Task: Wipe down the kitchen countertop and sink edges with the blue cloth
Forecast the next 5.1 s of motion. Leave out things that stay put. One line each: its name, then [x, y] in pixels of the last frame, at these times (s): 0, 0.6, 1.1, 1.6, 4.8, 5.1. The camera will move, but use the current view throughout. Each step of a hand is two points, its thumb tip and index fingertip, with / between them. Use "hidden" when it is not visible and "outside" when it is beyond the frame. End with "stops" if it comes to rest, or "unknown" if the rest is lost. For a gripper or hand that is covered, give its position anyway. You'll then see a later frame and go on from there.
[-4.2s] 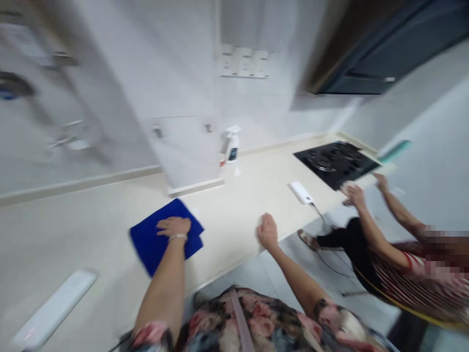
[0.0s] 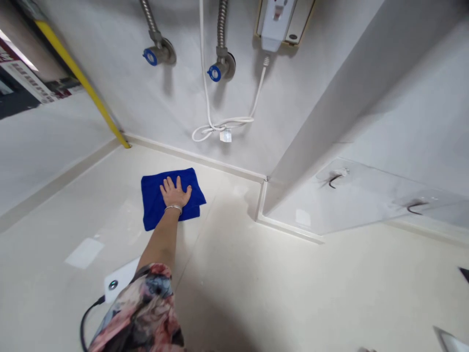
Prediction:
blue cloth: [171, 198] [197, 187] [228, 203] [230, 222] hidden [245, 248]
left hand: [189, 186]/[176, 178] [217, 183]/[211, 172] [249, 208]/[249, 194] [252, 226]/[250, 210] unknown

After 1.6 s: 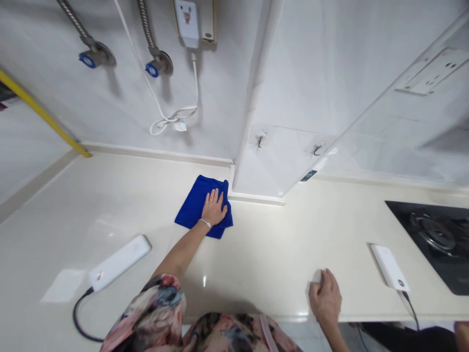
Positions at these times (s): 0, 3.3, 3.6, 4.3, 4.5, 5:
blue cloth: [205, 206] hidden [222, 225] [219, 219] stops

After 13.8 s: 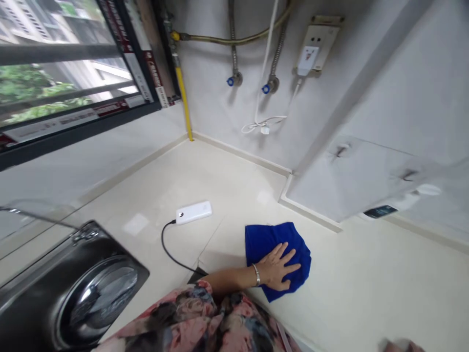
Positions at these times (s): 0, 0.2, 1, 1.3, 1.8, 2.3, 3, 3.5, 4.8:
blue cloth: [277, 258] [281, 264] [258, 228] [259, 217] [278, 225] [321, 247] [322, 297] [321, 298] [316, 282]
left hand: [290, 283]/[299, 265] [294, 293]/[306, 279] [272, 237]/[277, 228] [277, 225]/[278, 214] [300, 237]/[300, 221] [340, 272]/[351, 261] [327, 325]/[362, 342] [323, 326]/[348, 338] [319, 286]/[325, 270]

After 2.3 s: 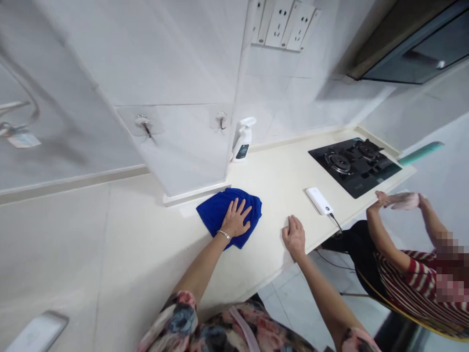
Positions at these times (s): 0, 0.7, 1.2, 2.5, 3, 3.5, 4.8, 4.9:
blue cloth: [230, 216] [248, 255] [248, 259] [239, 250] [217, 248] [196, 234] [200, 242] [202, 236]
left hand: [249, 223]/[250, 208] [260, 270]/[277, 257] [258, 276]/[271, 265] [242, 251]/[240, 234] [220, 247]/[216, 231] [198, 229]/[194, 215] [225, 239]/[217, 219] [225, 234]/[218, 214]

